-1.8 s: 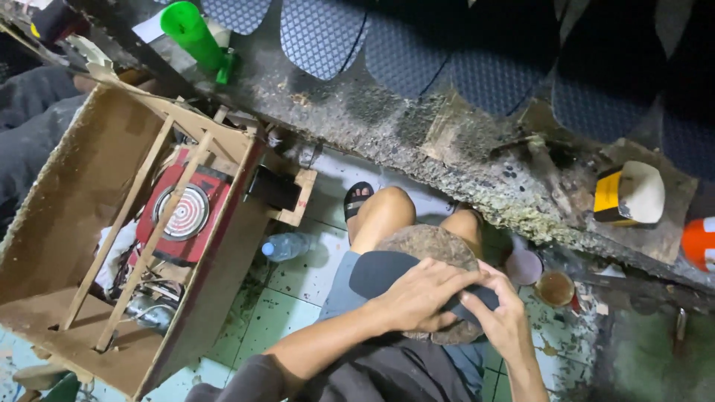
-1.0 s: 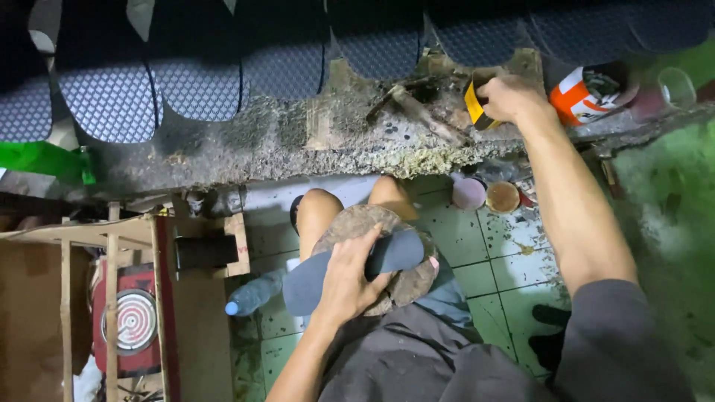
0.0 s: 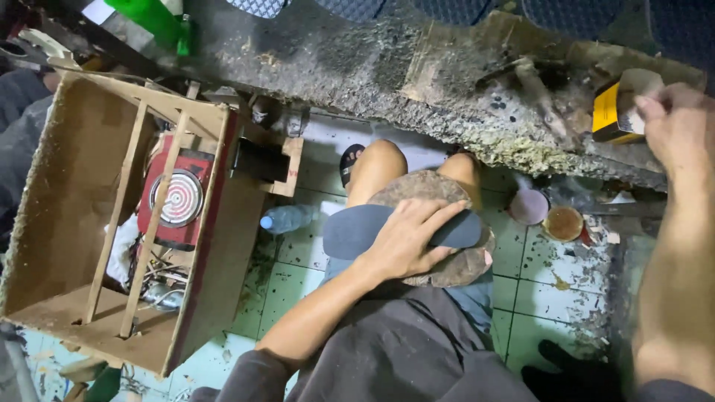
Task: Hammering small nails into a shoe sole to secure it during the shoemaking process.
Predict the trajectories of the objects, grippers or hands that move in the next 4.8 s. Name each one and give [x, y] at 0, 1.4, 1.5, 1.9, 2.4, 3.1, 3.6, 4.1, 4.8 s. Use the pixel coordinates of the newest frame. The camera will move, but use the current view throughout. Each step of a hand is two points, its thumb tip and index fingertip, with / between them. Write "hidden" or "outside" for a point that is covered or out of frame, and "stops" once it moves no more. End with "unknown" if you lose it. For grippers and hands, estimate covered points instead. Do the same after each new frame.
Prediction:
hammer with wooden handle: [538, 95] [538, 95] [538, 95] [531, 137] [511, 284] [502, 227] [540, 104] stops
left hand: [448, 249]/[461, 203] [441, 242]/[450, 186] [442, 244]/[451, 190] [439, 244]/[447, 188] [442, 243]/[451, 185] [441, 244]/[451, 183] [441, 245]/[455, 192] [439, 251]/[452, 194] [438, 253]/[456, 200]
right hand: [638, 96]/[648, 103] [486, 214]/[485, 214] [520, 163]/[516, 164] [540, 159]/[541, 163] [495, 321]/[489, 320] [497, 240]/[498, 258] [627, 91]/[628, 86] [622, 113]/[625, 113] [523, 195]/[520, 184]

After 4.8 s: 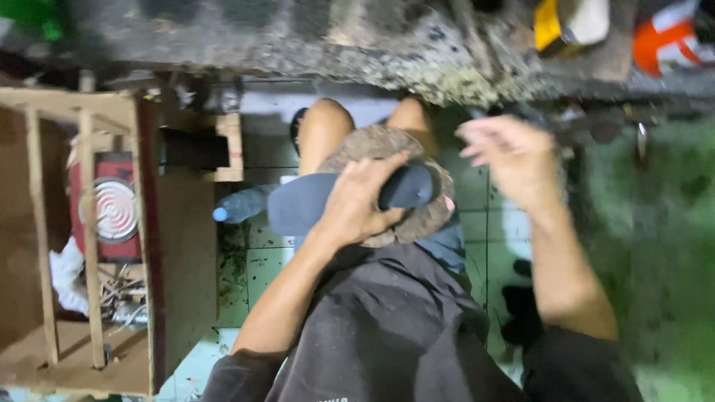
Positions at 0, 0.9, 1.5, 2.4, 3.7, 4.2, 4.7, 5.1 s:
dark grey shoe sole: [351, 198] [351, 198] [350, 199] [351, 202] [354, 202] [376, 198] [375, 188] [376, 190]
hammer with wooden handle: [475, 39] [475, 39] [475, 39] [466, 206] [473, 25] stops
small metal nail: [422, 193] [422, 193] [418, 194] [421, 197] [425, 195] [447, 187] hidden hidden
small metal nail: hidden [424, 175] [421, 175] [420, 179] [425, 177] [443, 170] [446, 163] [449, 159]
small metal nail: hidden hidden hidden hidden hidden hidden [442, 170] [426, 181]
left hand: [399, 213]/[406, 154] [399, 206]/[406, 150] [398, 210]/[402, 151] [398, 212]/[400, 142] [408, 207]/[420, 180] [425, 202]/[431, 161] [412, 195]/[424, 136] [414, 196]/[424, 136]
right hand: [473, 133]/[469, 123] [432, 175]/[426, 171] [450, 99]/[453, 117] [464, 224]/[471, 211] outside [565, 15]/[574, 32] [451, 167]/[449, 163] [434, 183]/[429, 175]

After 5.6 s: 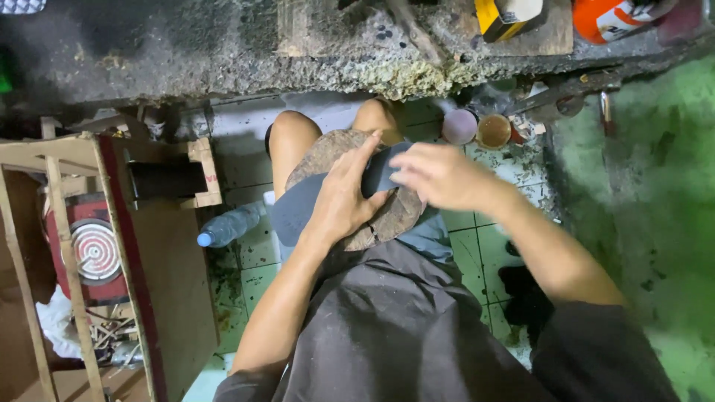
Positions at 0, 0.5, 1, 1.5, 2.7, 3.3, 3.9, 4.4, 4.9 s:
hammer with wooden handle: [413, 27] [409, 16] [430, 207] [517, 246] [402, 20] [402, 20] [402, 20] [384, 4] [521, 257]
left hand: [384, 192]/[376, 133] [392, 193]/[375, 137] [388, 196]/[373, 133] [387, 196]/[372, 134] [395, 199]/[396, 184] [386, 201]/[374, 173] [386, 201]/[378, 149] [389, 198]/[373, 142] [382, 198]/[369, 136]
right hand: [397, 165]/[391, 161] [404, 33]/[407, 28] [440, 242]/[447, 236] [447, 226]/[459, 228] [510, 4]/[509, 12] [404, 159]/[400, 157] [398, 172]/[396, 169] [373, 31]/[391, 26] [434, 191]/[432, 173]

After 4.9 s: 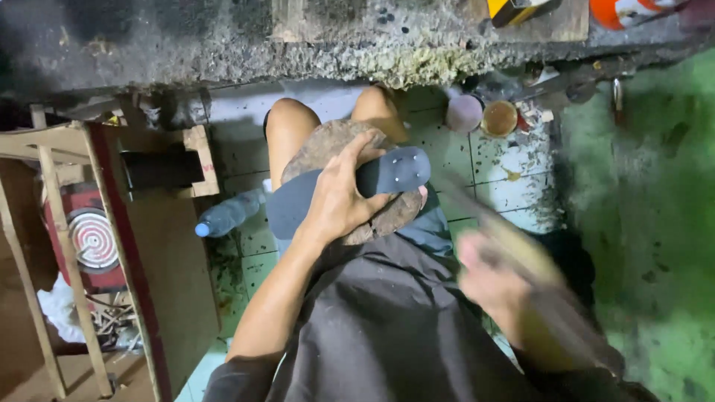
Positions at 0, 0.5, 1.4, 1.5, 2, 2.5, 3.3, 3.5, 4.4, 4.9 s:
dark grey shoe sole: [346, 191] [346, 193] [348, 200] [341, 197] [344, 196] [502, 221] [526, 326] [561, 325] hidden hidden
hammer with wooden handle: [525, 262] [440, 180] [411, 5] stops
left hand: [381, 196]/[368, 132] [388, 199]/[368, 126] [389, 205]/[375, 143] [387, 204]/[377, 144] [388, 208]/[387, 148] [491, 255]/[556, 246] [501, 282]/[502, 258] [501, 284]/[502, 264] [476, 278]/[480, 264] unknown
right hand: [436, 190]/[434, 171] [426, 186]/[435, 166] [392, 83]/[404, 61] [375, 173]/[386, 136] [384, 174]/[395, 164] [537, 260]/[539, 243] [535, 323]/[532, 325] [551, 336]/[543, 340] [576, 125]/[572, 106] [329, 207]/[317, 198]

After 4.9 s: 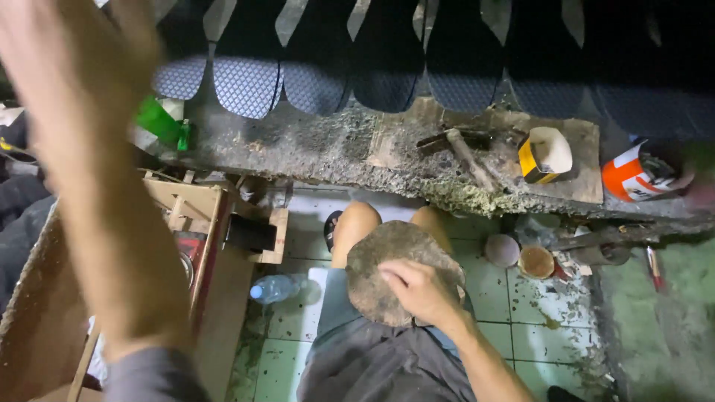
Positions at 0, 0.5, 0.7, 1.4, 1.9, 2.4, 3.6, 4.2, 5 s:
dark grey shoe sole: hidden [202, 120] [396, 239] [402, 257] [401, 261] [395, 257] stops
left hand: [171, 30]/outside [291, 167]/[277, 146] [323, 235]/[319, 219] [435, 275]/[447, 228] [435, 276]/[437, 238] [436, 273]/[434, 230] [432, 276]/[437, 232] [427, 278]/[433, 231] [431, 271]/[433, 235]
right hand: [388, 275]/[380, 266] [445, 255]/[438, 214] [486, 242]/[462, 222] [437, 263]/[449, 245] [544, 161]/[537, 146] [548, 144]/[553, 147] [466, 266]/[460, 256] [454, 263]/[448, 260] [459, 154]/[478, 131]

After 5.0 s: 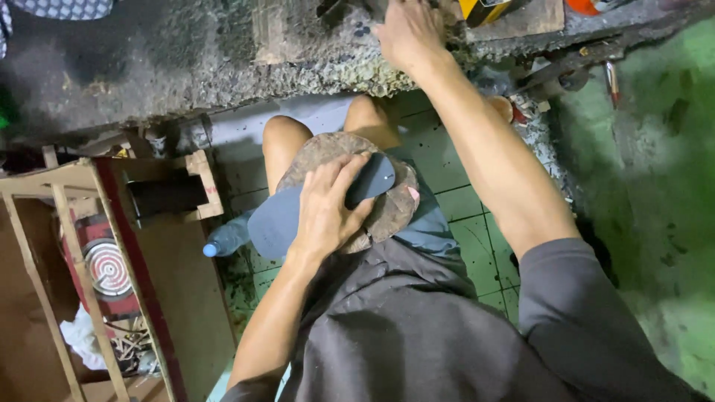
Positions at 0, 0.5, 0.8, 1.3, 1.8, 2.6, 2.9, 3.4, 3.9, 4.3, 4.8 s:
hammer with wooden handle: [374, 11] [393, 31] [393, 31] [393, 31] [372, 15] [420, 204] [409, 205] outside [370, 13] stops
left hand: [371, 199]/[361, 157] [367, 201]/[361, 158] [366, 201]/[358, 159] [369, 200]/[357, 154] [367, 202]/[346, 154] [369, 200]/[345, 146] [367, 200]/[344, 146] [362, 205]/[347, 153] [358, 205]/[347, 157] stops
right hand: [372, 25]/outside [387, 181]/[379, 176] [391, 176]/[382, 173] [386, 182]/[387, 184] [375, 31]/[376, 5] [430, 218]/[435, 223] [425, 239]/[436, 237] outside/[395, 10] outside outside outside

